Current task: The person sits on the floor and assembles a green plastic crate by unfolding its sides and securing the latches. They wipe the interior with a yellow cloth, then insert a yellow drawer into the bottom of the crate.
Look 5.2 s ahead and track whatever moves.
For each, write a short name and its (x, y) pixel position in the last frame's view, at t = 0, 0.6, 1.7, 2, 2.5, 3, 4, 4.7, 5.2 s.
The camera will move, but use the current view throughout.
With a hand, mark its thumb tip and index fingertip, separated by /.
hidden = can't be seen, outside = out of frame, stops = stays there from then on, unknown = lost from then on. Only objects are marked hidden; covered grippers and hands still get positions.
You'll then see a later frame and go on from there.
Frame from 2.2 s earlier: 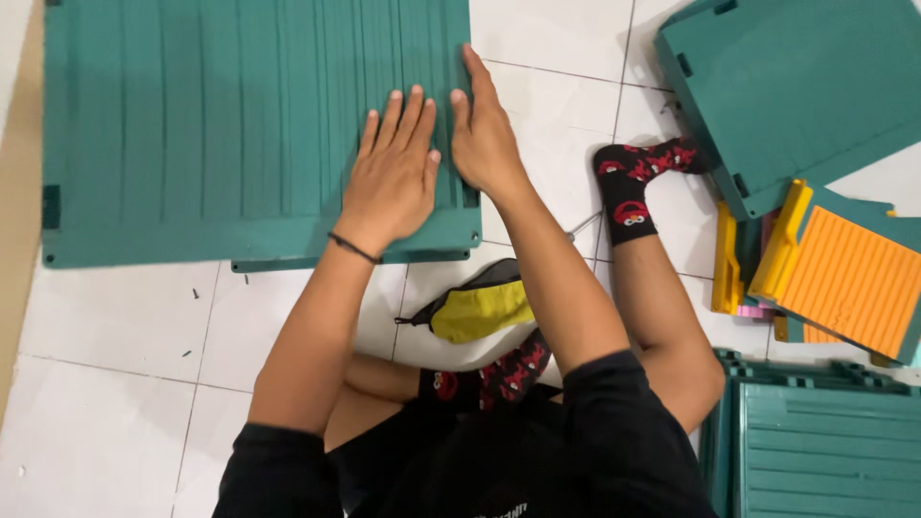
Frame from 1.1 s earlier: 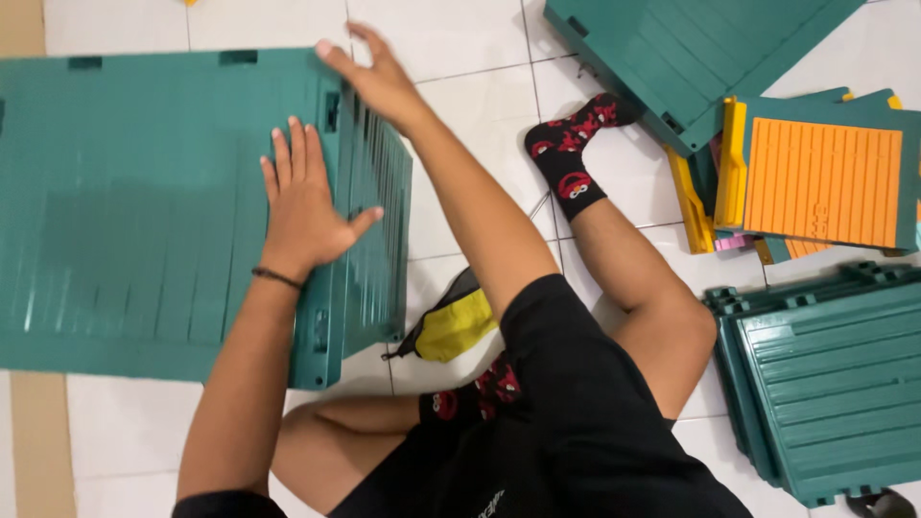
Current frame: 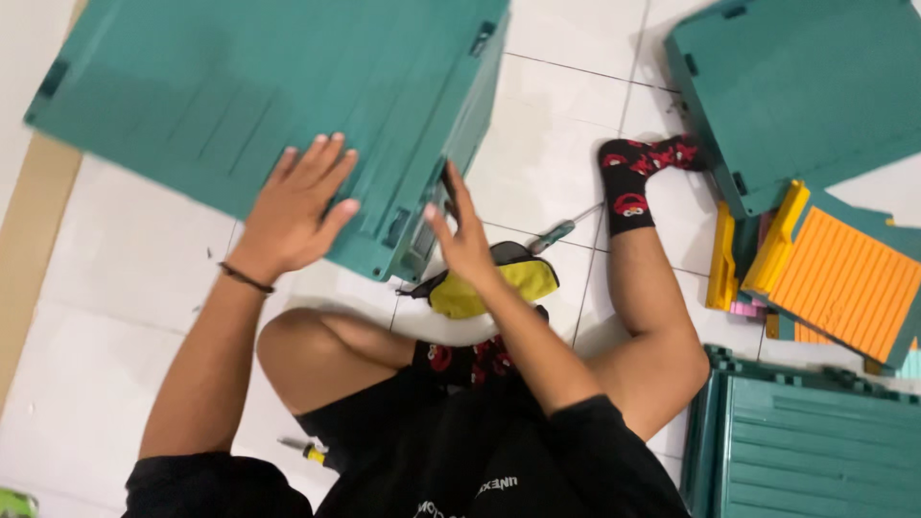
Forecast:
green plastic crate: (281, 108) (314, 163) (345, 160) (358, 159) stops
left hand: (358, 205)/(350, 151) (252, 231)/(256, 191) (200, 219)/(191, 216) (214, 224)/(202, 218) (425, 319)/(420, 308) (424, 350)/(410, 353) (188, 220)/(160, 204) (196, 214)/(182, 199) (238, 226)/(194, 207)
right hand: (428, 209)/(456, 160) (426, 275)/(436, 219) (506, 310)/(509, 292) (495, 333)/(499, 312) (516, 328)/(518, 311) (515, 338)/(517, 323) (512, 339)/(514, 324) (511, 344)/(512, 328) (567, 329)/(576, 313)

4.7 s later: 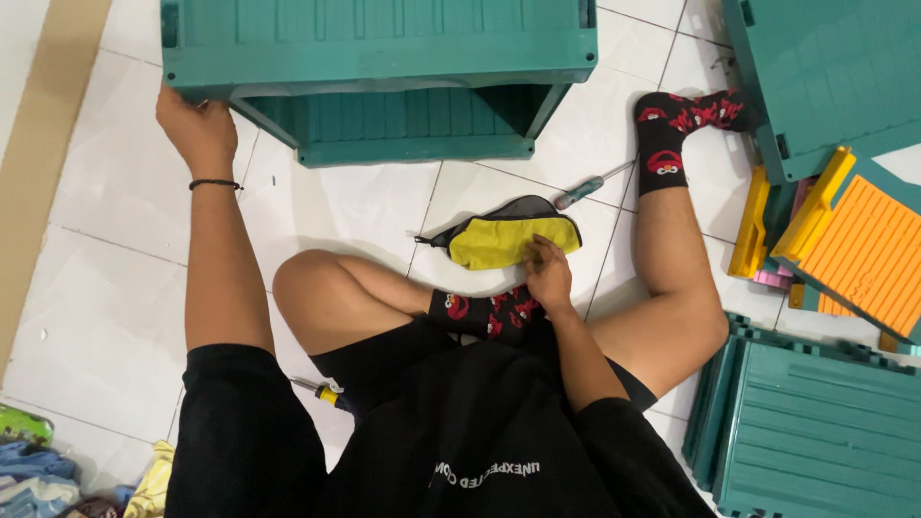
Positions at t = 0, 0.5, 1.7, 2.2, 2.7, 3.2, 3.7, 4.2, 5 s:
orange ribbed panel with yellow handle: (863, 252) (863, 252) outside (582, 269) (440, 222) (427, 186) (436, 128) (444, 126) (446, 121)
left hand: (217, 86)/(202, 68) (257, 112)/(214, 86) (435, 255)/(432, 233) (522, 359)/(521, 280) (410, 276)/(407, 249) (387, 214)/(384, 182) (396, 152)/(387, 130) (402, 146)/(395, 123) (404, 137)/(371, 89)
right hand: (527, 258)/(528, 243) (585, 246)/(594, 231) (920, 288)/outside (656, 342)/(649, 291) (504, 219)/(517, 202) (487, 176)/(506, 142) (518, 128)/(529, 103) (520, 123)/(531, 99) (524, 124)/(537, 100)

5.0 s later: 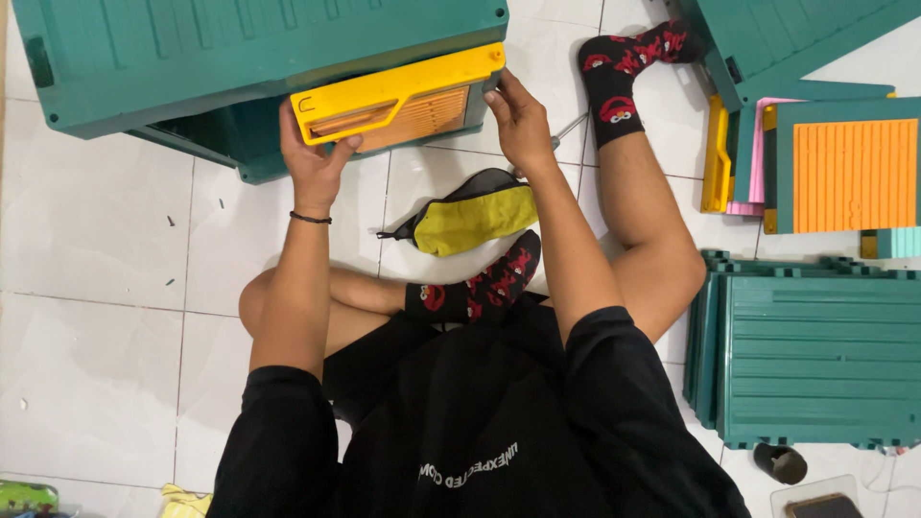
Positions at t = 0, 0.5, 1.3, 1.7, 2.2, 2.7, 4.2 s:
left hand: (359, 137)/(312, 89) (354, 137)/(308, 85) (360, 137)/(315, 85) (349, 128)/(311, 80) (333, 97)/(317, 65) (327, 91)/(310, 65) (332, 83)/(317, 66)
right hand: (488, 96)/(497, 66) (489, 94)/(501, 69) (490, 97)/(495, 69) (498, 77)/(505, 43) (490, 47)/(489, 26) (485, 46)/(484, 17) (507, 31)/(511, 14)

